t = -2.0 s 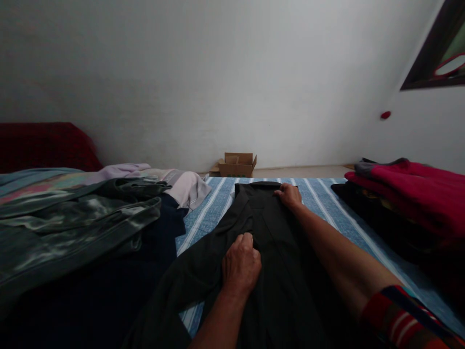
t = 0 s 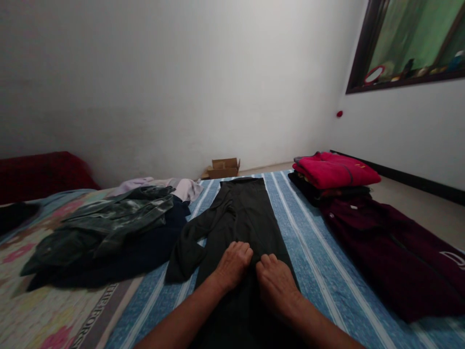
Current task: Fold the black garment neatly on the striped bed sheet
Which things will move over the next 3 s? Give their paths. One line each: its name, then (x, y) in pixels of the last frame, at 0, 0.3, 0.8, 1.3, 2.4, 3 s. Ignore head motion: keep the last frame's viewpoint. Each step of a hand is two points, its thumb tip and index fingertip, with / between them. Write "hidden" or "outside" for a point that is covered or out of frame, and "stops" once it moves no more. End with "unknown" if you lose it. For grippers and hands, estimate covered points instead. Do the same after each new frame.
black long-sleeved garment: (246, 242) (246, 243) (244, 243) (239, 238) (238, 226) (236, 223)
left hand: (248, 257)/(251, 260) (244, 263)/(248, 263) (236, 261)/(238, 258) (235, 269)/(233, 269) (210, 266)/(217, 252) (179, 227)/(184, 228)
right hand: (265, 276)/(258, 276) (258, 282)/(258, 282) (255, 285)/(252, 275) (241, 250)/(244, 257) (228, 230)/(227, 235) (224, 229)/(220, 224)

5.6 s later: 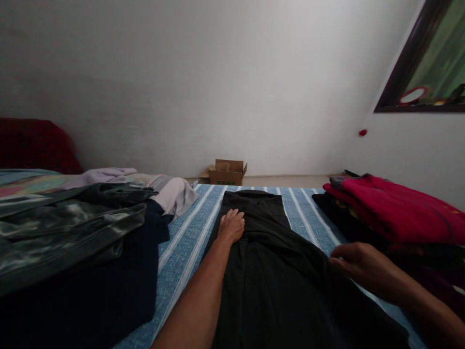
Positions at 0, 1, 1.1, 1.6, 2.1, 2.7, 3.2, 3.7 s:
left hand: (242, 220)/(244, 214) (243, 221)/(244, 215) (242, 221)/(244, 215) (244, 222)/(245, 214) (255, 224)/(246, 214) (257, 225)/(257, 216) (263, 228)/(258, 214) unknown

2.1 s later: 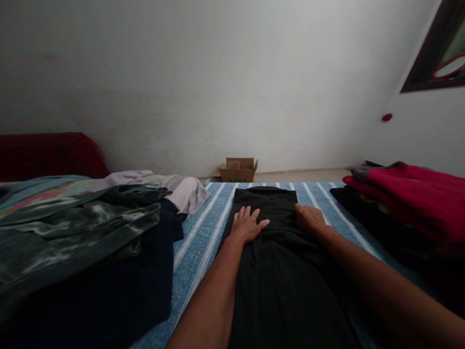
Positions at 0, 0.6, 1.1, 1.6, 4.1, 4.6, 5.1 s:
left hand: (268, 220)/(258, 210) (270, 222)/(270, 211) (277, 225)/(270, 210) unknown
right hand: (301, 214)/(298, 214) (302, 218)/(305, 218) (328, 222)/(326, 222) (417, 330)/(410, 308) unknown

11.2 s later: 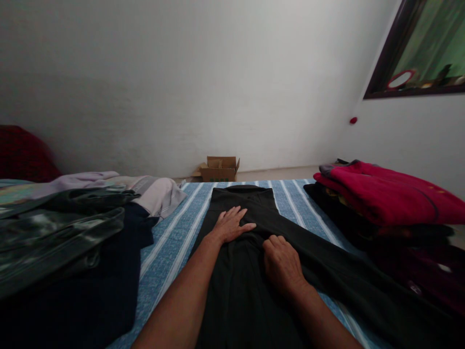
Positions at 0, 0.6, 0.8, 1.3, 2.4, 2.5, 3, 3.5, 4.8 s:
black long-sleeved garment: (251, 268) (251, 268) (251, 268) (251, 267) (241, 266) (240, 268) (242, 272) stops
right hand: (270, 252)/(265, 255) (269, 251)/(265, 255) (269, 251)/(265, 255) (269, 251)/(265, 255) (268, 251)/(262, 253) (268, 252)/(262, 254) (267, 254)/(261, 257) (253, 243)/(251, 242) (249, 253)/(245, 256)

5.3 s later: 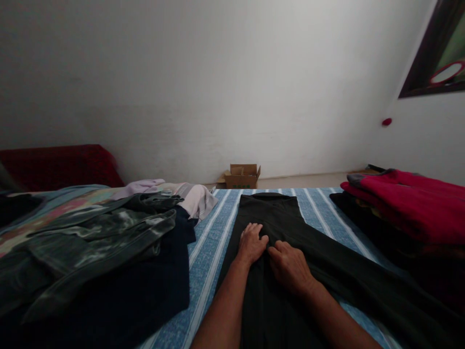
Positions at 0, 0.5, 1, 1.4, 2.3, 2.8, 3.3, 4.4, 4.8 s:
left hand: (264, 237)/(263, 226) (264, 237)/(265, 223) (263, 237)/(269, 224) (265, 241)/(272, 229) (266, 241)/(273, 230) (265, 238)/(272, 227) (265, 231)/(268, 220) (286, 245)/(284, 248) (285, 248)/(284, 247)
right hand: (273, 257)/(271, 258) (296, 255)/(296, 257) (321, 242)/(318, 249) (292, 229)/(289, 232) (300, 226)/(298, 230) unknown

